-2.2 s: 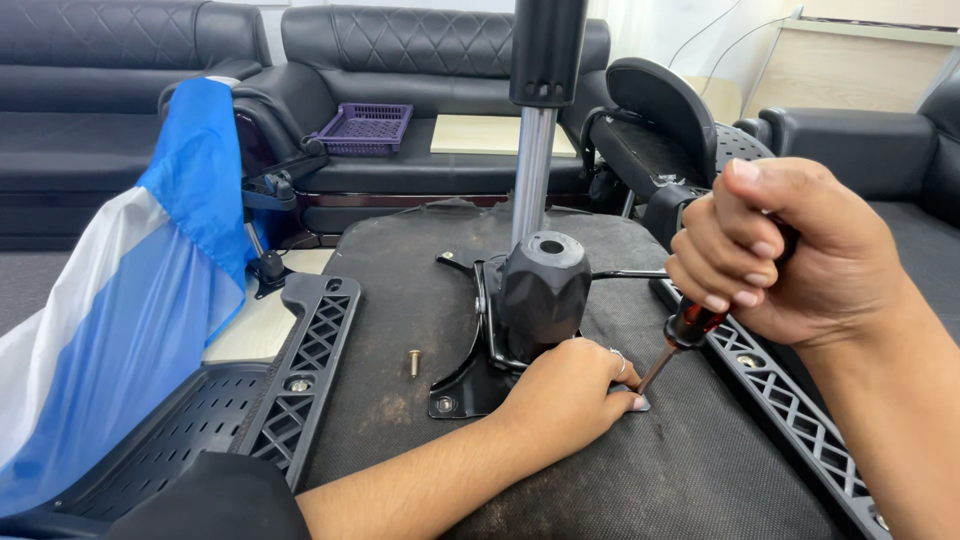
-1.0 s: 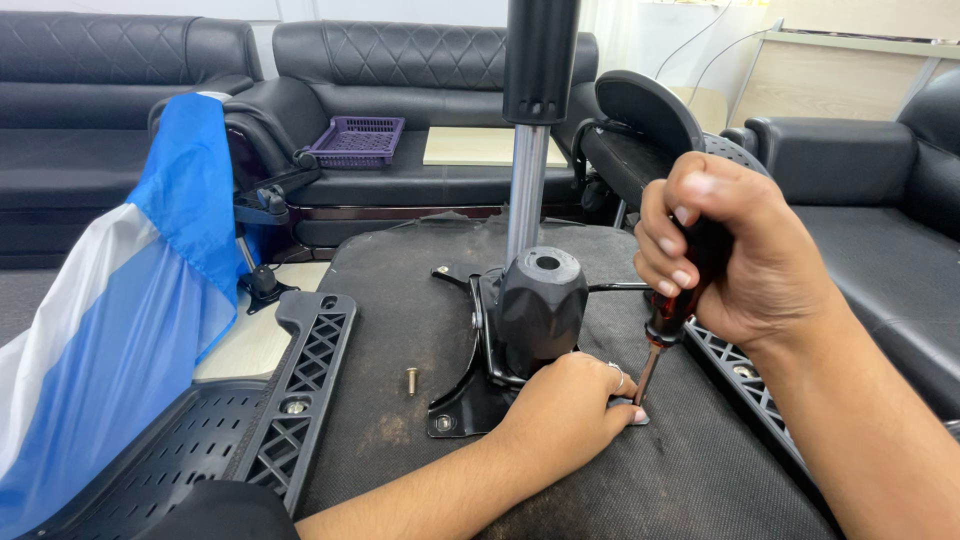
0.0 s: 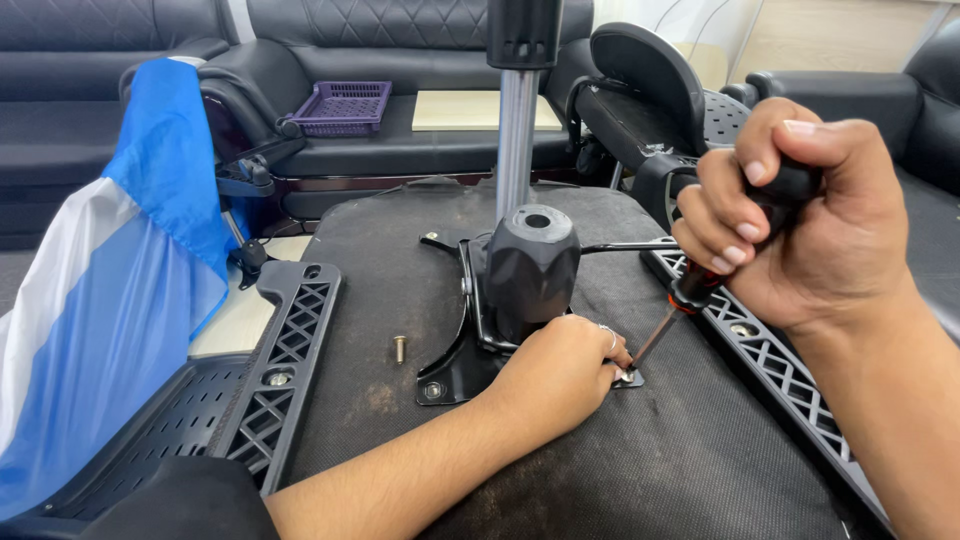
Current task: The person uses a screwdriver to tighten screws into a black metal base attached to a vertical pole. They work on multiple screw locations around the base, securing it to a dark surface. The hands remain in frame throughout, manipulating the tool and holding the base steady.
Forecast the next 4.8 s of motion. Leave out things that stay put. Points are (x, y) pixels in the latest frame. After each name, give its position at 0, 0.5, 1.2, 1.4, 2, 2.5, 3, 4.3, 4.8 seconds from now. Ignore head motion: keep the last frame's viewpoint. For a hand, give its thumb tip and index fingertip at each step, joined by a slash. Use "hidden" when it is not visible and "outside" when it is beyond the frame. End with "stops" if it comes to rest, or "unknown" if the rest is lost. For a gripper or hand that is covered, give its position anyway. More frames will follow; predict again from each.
red and black screwdriver: (702, 279) (698, 263) (710, 291) (721, 291) (709, 260) (692, 278) (705, 287) (699, 271) (685, 270)
left hand: (617, 368)/(628, 365) (621, 372)/(625, 367) (622, 374)/(626, 371) (624, 375)/(627, 370) (623, 376)/(626, 370) (624, 375)/(628, 369) (632, 374)/(633, 364) (633, 381)/(630, 371) (633, 384)/(631, 372)
right hand: (805, 122)/(774, 187) (775, 109)/(731, 142) (835, 144)/(793, 205) (865, 144)/(819, 212) (788, 114)/(761, 127) (706, 143)/(753, 138) (760, 187)/(777, 171) (766, 152)/(701, 188) (747, 139)/(693, 156)

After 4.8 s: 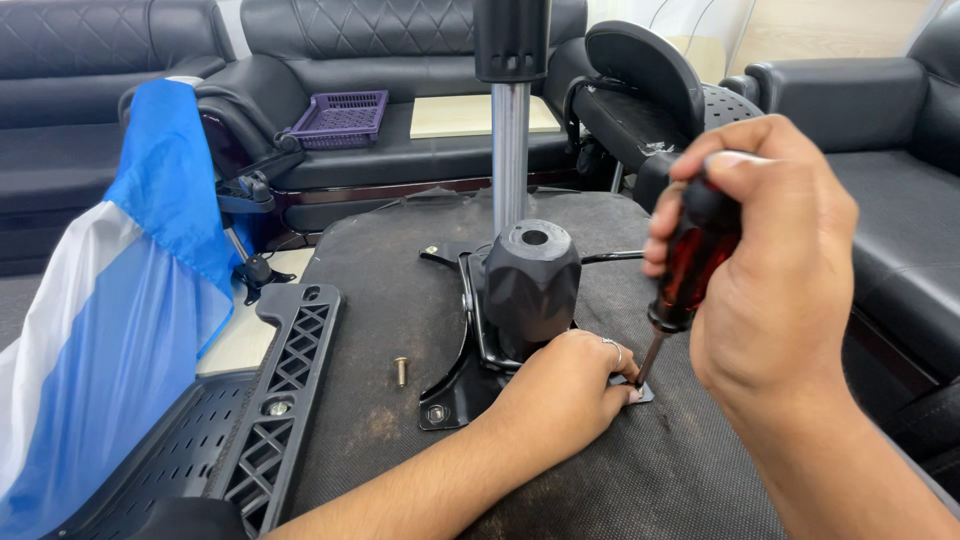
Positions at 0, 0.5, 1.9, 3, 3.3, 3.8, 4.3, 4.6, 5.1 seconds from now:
red and black screwdriver: (682, 288) (659, 309) (679, 272) (704, 287) (706, 284) (706, 288) (715, 274) (733, 274) (715, 276)
metal screw: (636, 391) hidden (620, 399) (620, 394) (615, 394) (626, 394) (628, 395) (635, 388) (632, 383)
left hand: (637, 396)/(634, 384) (640, 395)/(634, 385) (637, 425)/(624, 386) (637, 440)/(640, 373) (533, 381)/(568, 377) (423, 295)/(451, 343) (590, 430)/(628, 437) (605, 441)/(634, 401) (610, 461)/(635, 394)
right hand: (741, 152)/(686, 170) (645, 200)/(633, 258) (755, 140)/(710, 134) (790, 138)/(767, 161) (799, 138)/(768, 172) (791, 144)/(761, 171) (827, 132)/(770, 191) (839, 137)/(804, 148) (787, 121)/(780, 178)

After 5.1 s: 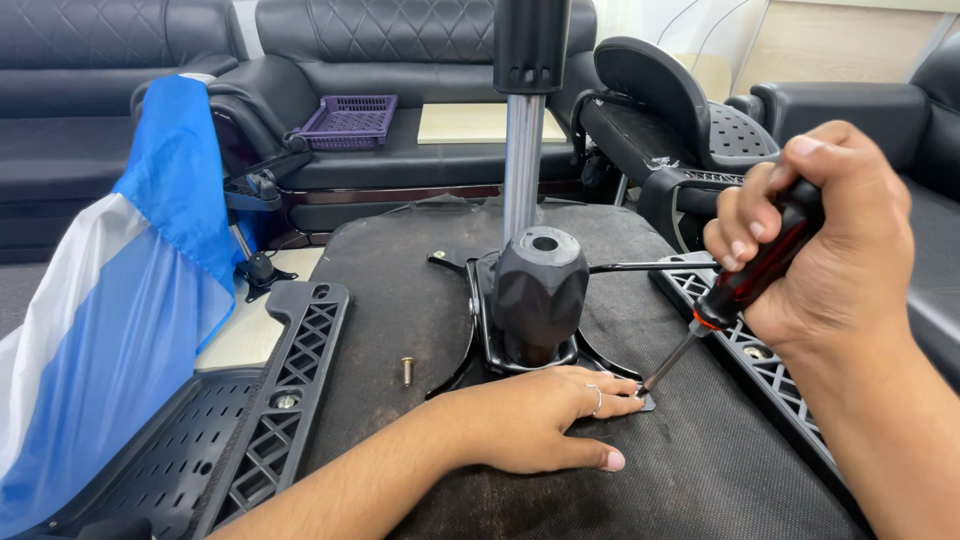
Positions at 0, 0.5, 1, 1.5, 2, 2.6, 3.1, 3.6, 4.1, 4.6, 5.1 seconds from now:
red and black screwdriver: (729, 293) (704, 281) (714, 302) (706, 296) (714, 281) (724, 287) (717, 302) (705, 280) (725, 306) (746, 294) (558, 379)
left hand: (617, 471)/(643, 406) (617, 470)/(641, 406) (617, 473)/(640, 408) (621, 473)/(643, 408) (619, 475)/(641, 410) (620, 473)/(640, 408) (618, 473)/(638, 408) (615, 470)/(637, 408) (628, 411)/(581, 405) (569, 318)/(509, 231) (365, 263)/(324, 248)
right hand: (805, 145)/(796, 199) (777, 142)/(736, 170) (821, 147)/(751, 208) (744, 168)/(724, 163) (824, 145)/(750, 171) (812, 127)/(749, 185) (808, 160)/(762, 211) (769, 144)/(712, 172) (869, 157)/(798, 234) (865, 172)/(833, 220) (657, 265)/(637, 294)

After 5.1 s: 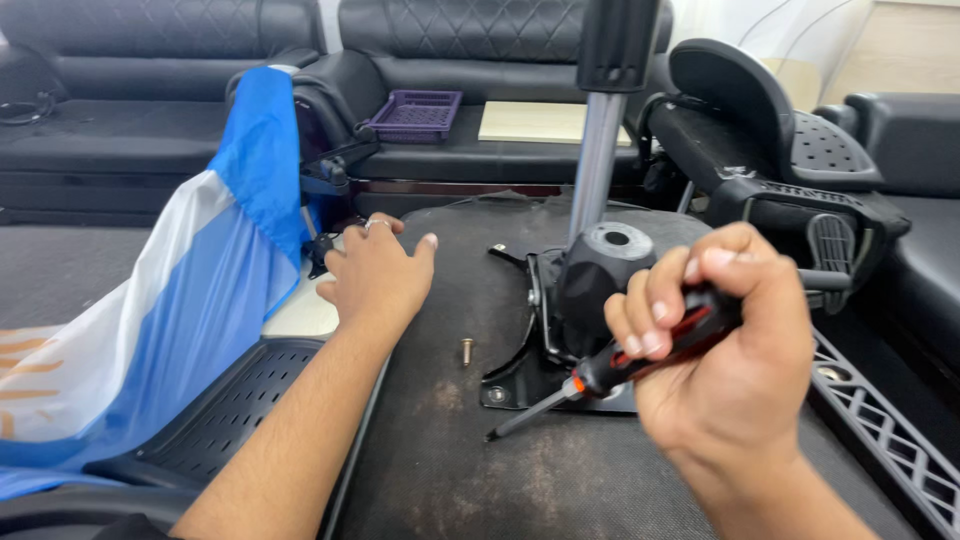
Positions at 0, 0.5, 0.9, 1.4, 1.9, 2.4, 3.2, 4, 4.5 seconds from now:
red and black screwdriver: (619, 360) (573, 389) (564, 367) (441, 277) (411, 263) (372, 255) (329, 249) (350, 254) (333, 265)
left hand: (430, 245)/(393, 229) (429, 380)/(324, 338) (408, 398)/(324, 389) (402, 380)/(336, 347) (401, 379)/(337, 349) (400, 396)/(326, 360) (352, 322)/(367, 327) (366, 337)/(365, 327) (369, 337)/(369, 334)
right hand: (731, 257)/(707, 284) (712, 315)/(670, 330) (688, 273)/(655, 293) (505, 153)/(498, 182) (423, 144)/(430, 170) (355, 150)/(375, 168) (247, 145)/(282, 149) (307, 151)/(340, 165) (259, 152)/(286, 171)

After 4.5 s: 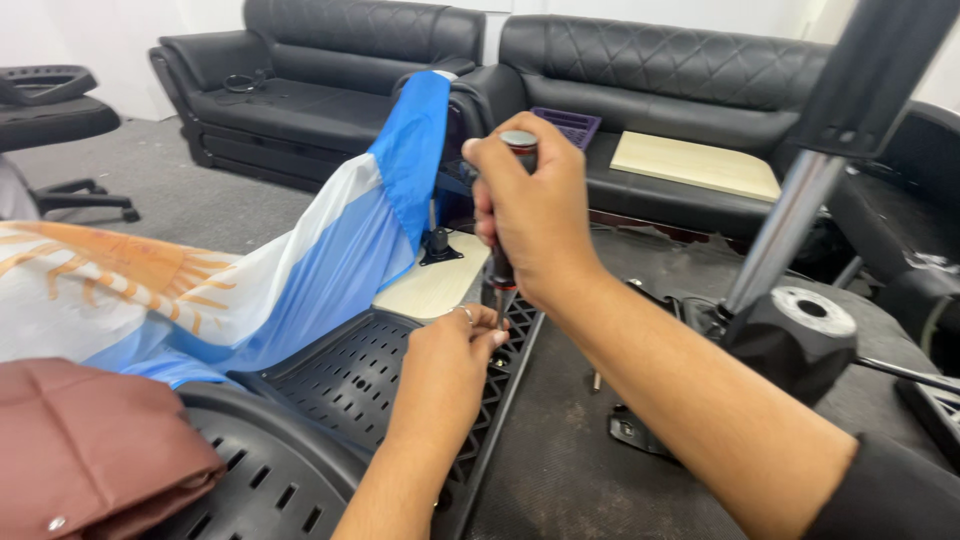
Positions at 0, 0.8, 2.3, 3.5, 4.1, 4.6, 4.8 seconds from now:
red and black screwdriver: (504, 255) (488, 252) (526, 251) (536, 249) (507, 306) (505, 327) (502, 328)
left hand: (502, 330)/(499, 327) (496, 338)/(488, 324) (500, 331)/(494, 322) (461, 502)/(409, 421) (468, 494)/(415, 407) stops
right hand: (470, 142)/(486, 163) (460, 146)/(476, 134) (513, 125)/(534, 158) (574, 114)/(546, 154) (595, 130)/(552, 185) (578, 159)/(539, 213) (565, 150)/(529, 210)

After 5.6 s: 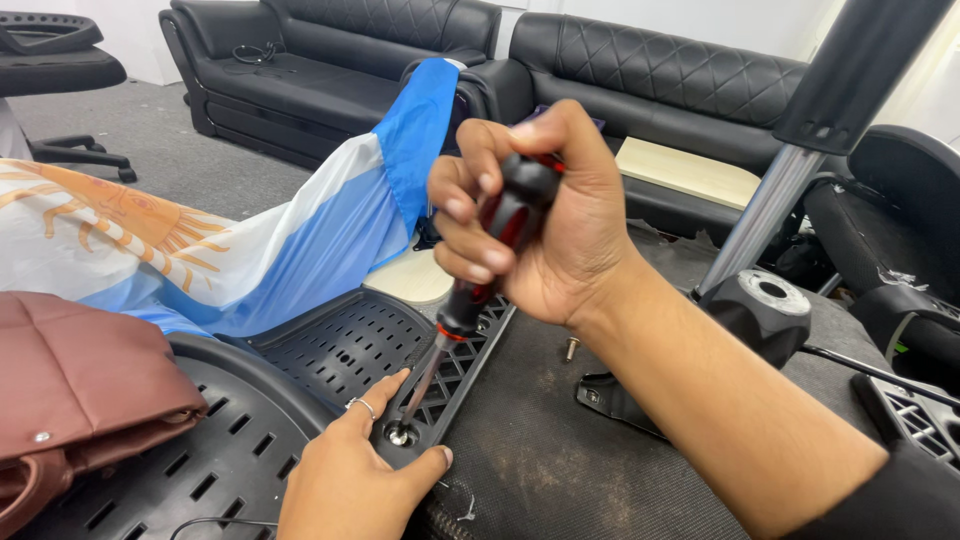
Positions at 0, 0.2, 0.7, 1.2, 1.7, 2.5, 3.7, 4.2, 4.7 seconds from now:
red and black screwdriver: (470, 294) (436, 293) (452, 302) (452, 286) (450, 289) (443, 285) (418, 307) (442, 289) (433, 298)
left hand: (442, 461)/(401, 377) (442, 462)/(399, 383) (440, 466)/(399, 385) (439, 464)/(399, 380) (439, 464)/(400, 382) (438, 467)/(395, 384) (438, 477)/(393, 400) (439, 473)/(403, 387) (444, 476)/(401, 382)
right hand: (519, 121)/(506, 189) (448, 117)/(421, 196) (474, 125)/(461, 182) (468, 93)/(443, 179) (477, 83)/(446, 159) (469, 108)/(440, 142) (443, 108)/(396, 207) (421, 142)/(440, 165) (430, 154)/(423, 183)

